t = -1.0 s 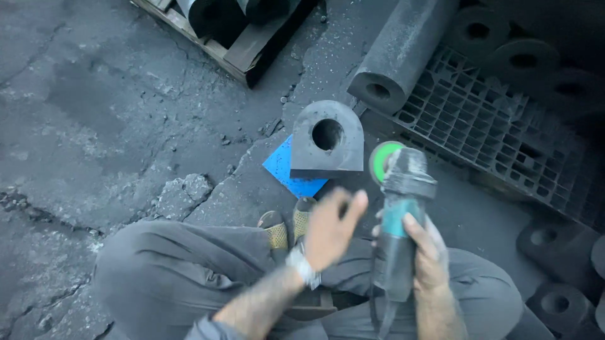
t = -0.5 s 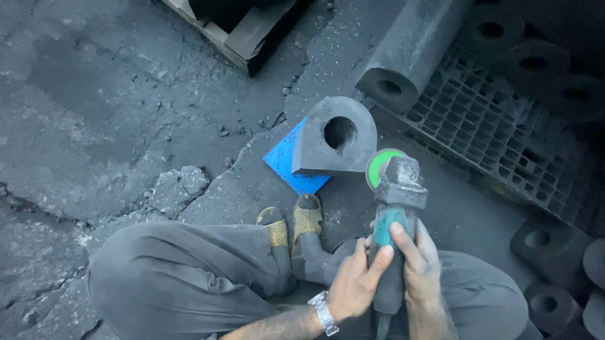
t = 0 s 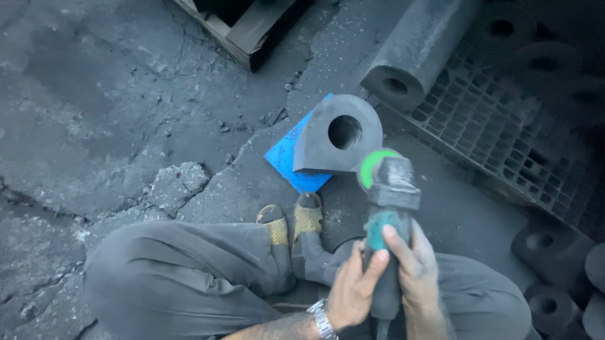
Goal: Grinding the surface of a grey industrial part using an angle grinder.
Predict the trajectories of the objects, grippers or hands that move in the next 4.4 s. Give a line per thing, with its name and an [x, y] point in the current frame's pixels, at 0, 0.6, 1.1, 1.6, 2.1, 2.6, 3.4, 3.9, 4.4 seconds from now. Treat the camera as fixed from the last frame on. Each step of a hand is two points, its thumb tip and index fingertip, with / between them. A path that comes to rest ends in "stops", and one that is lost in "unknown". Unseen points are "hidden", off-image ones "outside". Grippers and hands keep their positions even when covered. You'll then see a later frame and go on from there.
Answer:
teal and grey angle grinder with green disc: [389, 227] [387, 228] [374, 225] [354, 221] [348, 213] [346, 211] [389, 208] [410, 211] [439, 239]
left hand: [381, 256]/[377, 249] [377, 255]/[376, 245] [370, 252]/[369, 242] [351, 251]/[360, 242] [344, 245]/[353, 231] [342, 240]/[353, 231] [383, 236]/[377, 232] [395, 246]/[390, 229] [382, 174]/[350, 139]
right hand: [392, 230]/[383, 221] [385, 229]/[378, 221] [380, 228]/[374, 220] [354, 230]/[354, 214] [347, 222]/[346, 208] [346, 218]/[344, 205] [390, 212]/[380, 207] [412, 218]/[401, 207] [454, 238]/[433, 220]

